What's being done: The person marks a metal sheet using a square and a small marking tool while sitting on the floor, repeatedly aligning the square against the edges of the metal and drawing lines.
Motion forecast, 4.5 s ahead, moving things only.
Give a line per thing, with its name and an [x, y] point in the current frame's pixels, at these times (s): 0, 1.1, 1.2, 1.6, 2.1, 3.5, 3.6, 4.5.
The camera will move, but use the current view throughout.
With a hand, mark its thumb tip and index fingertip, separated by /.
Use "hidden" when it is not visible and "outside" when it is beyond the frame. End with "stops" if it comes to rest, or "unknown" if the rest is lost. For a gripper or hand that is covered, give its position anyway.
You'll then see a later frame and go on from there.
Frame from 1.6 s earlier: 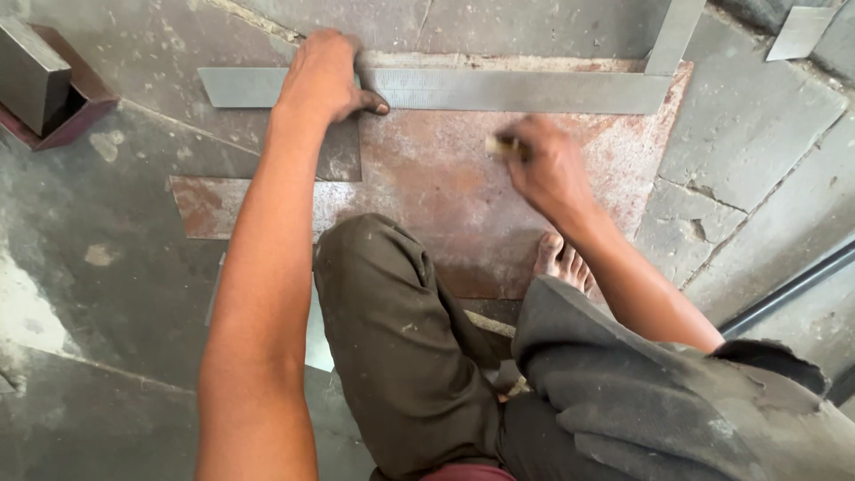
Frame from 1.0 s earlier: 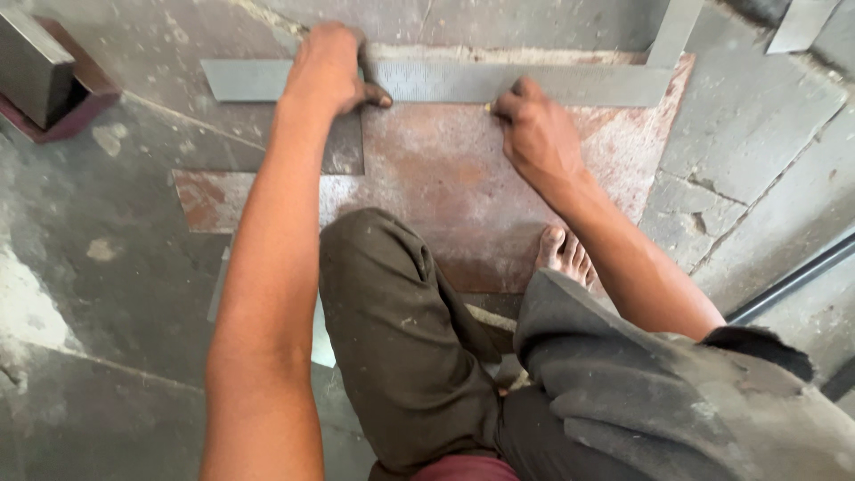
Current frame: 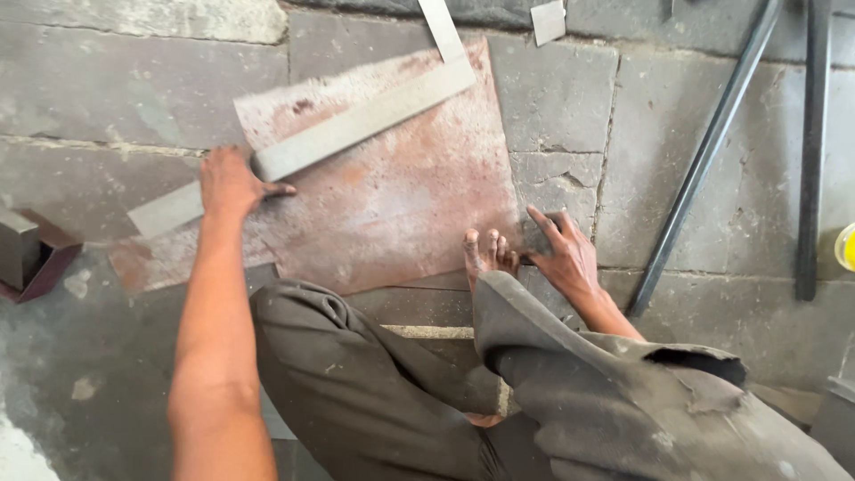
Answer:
steel L-shaped square: [350, 128] [381, 163] [382, 161] [383, 161] [385, 160] [373, 210] [373, 211] [365, 215]
small yellow marking tool: [532, 253] [551, 160] [544, 163] [526, 160] [512, 152] [507, 164] [509, 162] [468, 63]
left hand: [295, 191]/[247, 163] [322, 193]/[280, 174] [325, 188]/[282, 173] [327, 189]/[285, 174] [327, 190]/[287, 172] [289, 211]/[258, 218] [289, 212]/[259, 221] [287, 213]/[261, 225]
right hand: [524, 256]/[531, 209] [541, 162]/[544, 149] [534, 165]/[537, 151] [514, 164]/[519, 151] [505, 157]/[508, 149] [517, 175]/[508, 160] [516, 171]/[510, 158] [482, 58]/[466, 48]

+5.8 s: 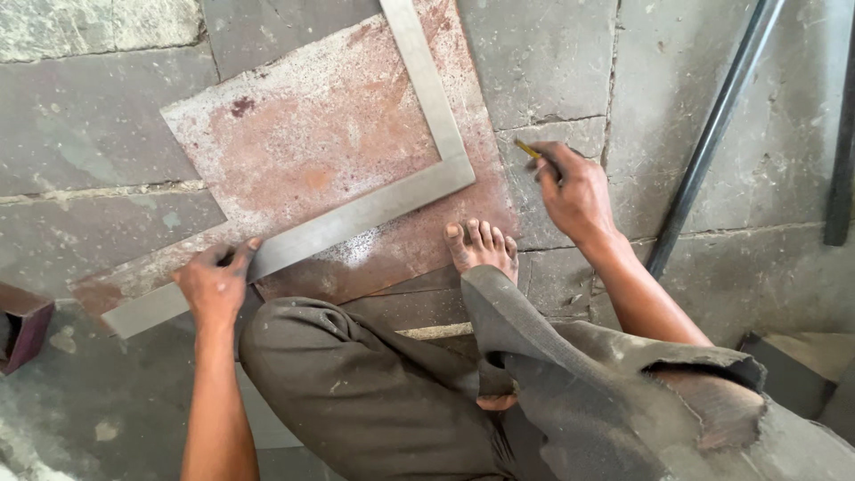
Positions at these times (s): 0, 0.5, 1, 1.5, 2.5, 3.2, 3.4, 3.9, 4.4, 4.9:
steel L-shaped square: [347, 222] [333, 178] [344, 172] [343, 156] [328, 160] [230, 264] [253, 259] stops
small yellow marking tool: [529, 150] [544, 175] [479, 158] [375, 175] [340, 182] [405, 187] [408, 171] [399, 106] [355, 64] [403, 204]
left hand: [259, 242]/[234, 253] [273, 230]/[228, 210] [283, 220]/[236, 187] [281, 201]/[240, 179] [275, 203]/[233, 177] [224, 262]/[189, 267] [246, 249]/[205, 267] [246, 247]/[217, 257] [248, 248]/[220, 260] [243, 245]/[215, 251]
right hand: [543, 162]/[532, 144] [536, 177]/[538, 164] [476, 164]/[467, 149] [374, 181]/[366, 169] [346, 185]/[341, 181] [408, 190]/[404, 181] [425, 169]/[411, 161] [411, 119]/[405, 109] [361, 70]/[356, 46] [417, 216]/[401, 185]

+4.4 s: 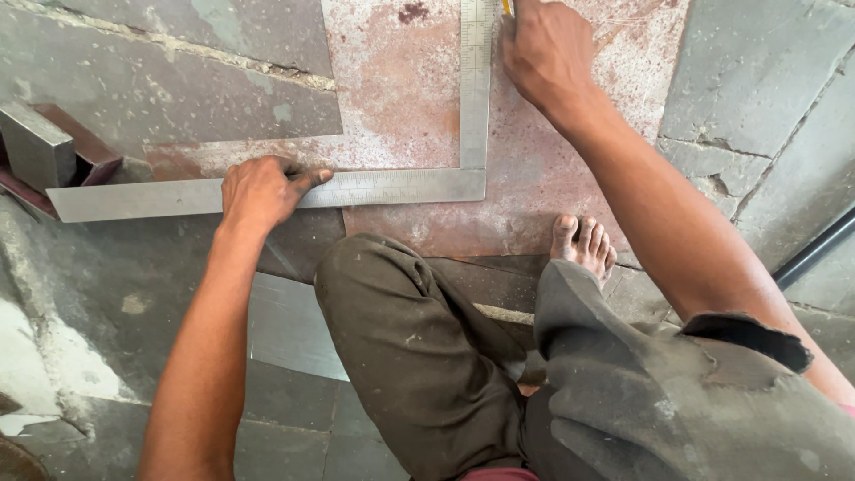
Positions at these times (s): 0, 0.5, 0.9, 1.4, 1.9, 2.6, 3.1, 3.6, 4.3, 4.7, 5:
steel L-shaped square: [331, 188] [332, 183] [317, 188] [318, 189] [318, 190] [318, 187] [320, 192] [461, 18] [470, 14] outside outside
small yellow marking tool: [508, 8] [512, 177] [492, 173] [516, 81] [496, 14] [491, 33] [553, 172] [758, 47] outside [600, 26] [601, 18]
left hand: [329, 177]/[293, 181] [326, 172]/[290, 170] [315, 179]/[281, 178] [317, 177]/[283, 176] [318, 175]/[277, 183] [318, 173]/[280, 175] [311, 182]/[279, 174] [441, 54]/[410, 17] [453, 46]/[424, 2] [465, 24]/outside [463, 25]/outside
right hand: [513, 17]/outside [523, 194]/[518, 157] [512, 184]/[506, 178] [528, 90]/[522, 85] [503, 18]/outside [503, 53]/[495, 10] [557, 199]/[562, 142] [748, 49]/[749, 17] outside [592, 38]/[598, 18] [595, 27]/[600, 10]

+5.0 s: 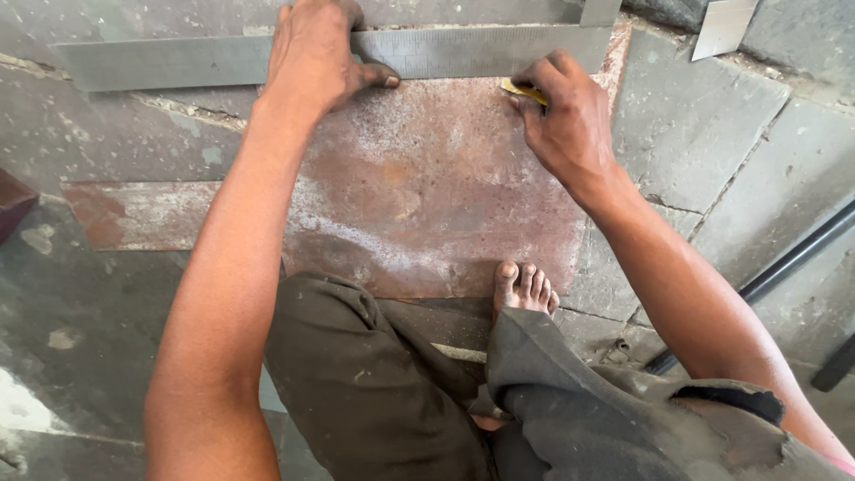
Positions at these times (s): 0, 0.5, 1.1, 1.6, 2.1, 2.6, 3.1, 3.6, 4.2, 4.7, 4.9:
steel L-shaped square: [401, 53] [391, 74] [467, 23] [446, 26] [509, 15] [506, 24] [366, 154] [369, 154] [357, 174] [334, 167] [339, 157]
small yellow marking tool: [522, 90] [520, 97] [529, 88] [509, 77] [565, 86] [539, 78] [573, 120] [542, 57] [567, 67] [591, 77] [551, 67]
left hand: [389, 82]/[355, 35] [390, 86]/[357, 40] [388, 83]/[359, 28] [391, 80]/[359, 31] [393, 83]/[362, 32] [393, 90]/[360, 41] [325, 143]/[290, 144] [335, 138]/[298, 140] [332, 135]/[292, 142] [317, 137]/[281, 134] [313, 136]/[279, 135]
right hand: [517, 96]/[521, 82] [521, 105]/[517, 105] [518, 98]/[526, 82] [517, 87]/[516, 87] [551, 92]/[555, 73] [548, 92]/[544, 96] [592, 130]/[575, 104] [553, 67]/[540, 36] [519, 64]/[514, 36] [589, 101]/[593, 60] [559, 91]/[559, 54]

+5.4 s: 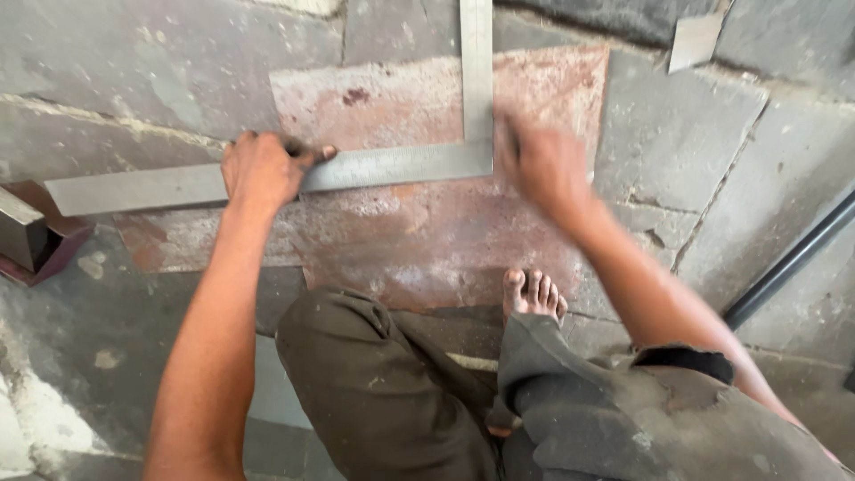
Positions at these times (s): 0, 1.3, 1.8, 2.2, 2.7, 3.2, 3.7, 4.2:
steel L-shaped square: [334, 170] [161, 129] hidden hidden hidden hidden hidden hidden
large rusty metal sheet with a tab: [432, 183] [432, 183] [432, 183] [407, 183] [333, 226] [316, 62] outside outside
large long-handled metal shears: [798, 254] [798, 254] [798, 254] outside outside [746, 194] [729, 204] [738, 214]
left hand: [334, 157]/[303, 157] [432, 9]/[411, 13] [370, 280]/[379, 269] [365, 264]/[362, 267] [296, 267]/[276, 248] outside [339, 127]/[343, 136] [198, 55]/[215, 57]
right hand: [499, 130]/[496, 102] outside outside [749, 256]/[830, 268] [817, 285]/[854, 290] [622, 320]/[650, 296] [533, 335]/[554, 309] [538, 342]/[554, 314]

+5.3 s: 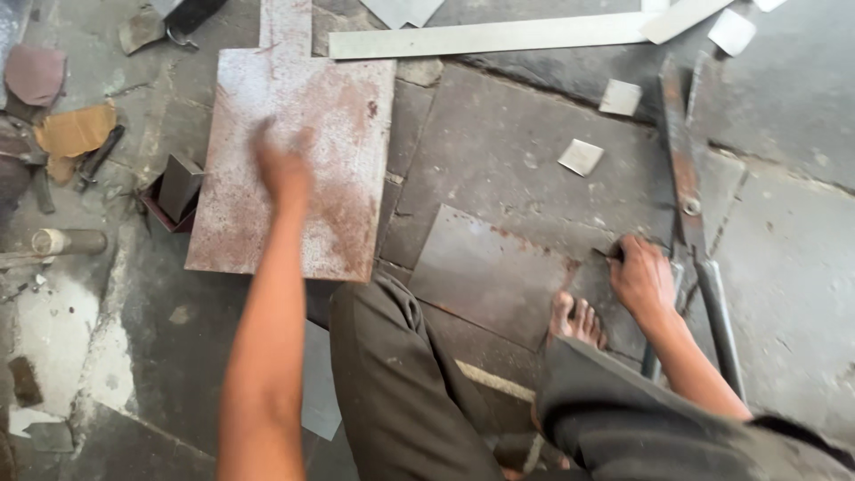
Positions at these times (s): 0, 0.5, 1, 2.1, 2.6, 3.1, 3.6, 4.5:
steel L-shaped square: [521, 35] [526, 25] [531, 13] [460, 193] [496, 187] stops
small yellow marking tool: [605, 255] [604, 229] [603, 204] [666, 239] [661, 250] [642, 218] [621, 208] [616, 210]
large rusty metal sheet with a tab: [294, 163] [337, 142] stops
small grey rectangular metal sheet: [492, 277] [511, 243] [539, 194] [566, 213] stops
right hand: [608, 259]/[618, 248] [548, 244]/[556, 223] [587, 205]/[591, 206] [656, 239]/[659, 225] [649, 250]/[649, 234] [631, 220]/[636, 209] [622, 212]/[626, 208] [607, 214]/[612, 205]

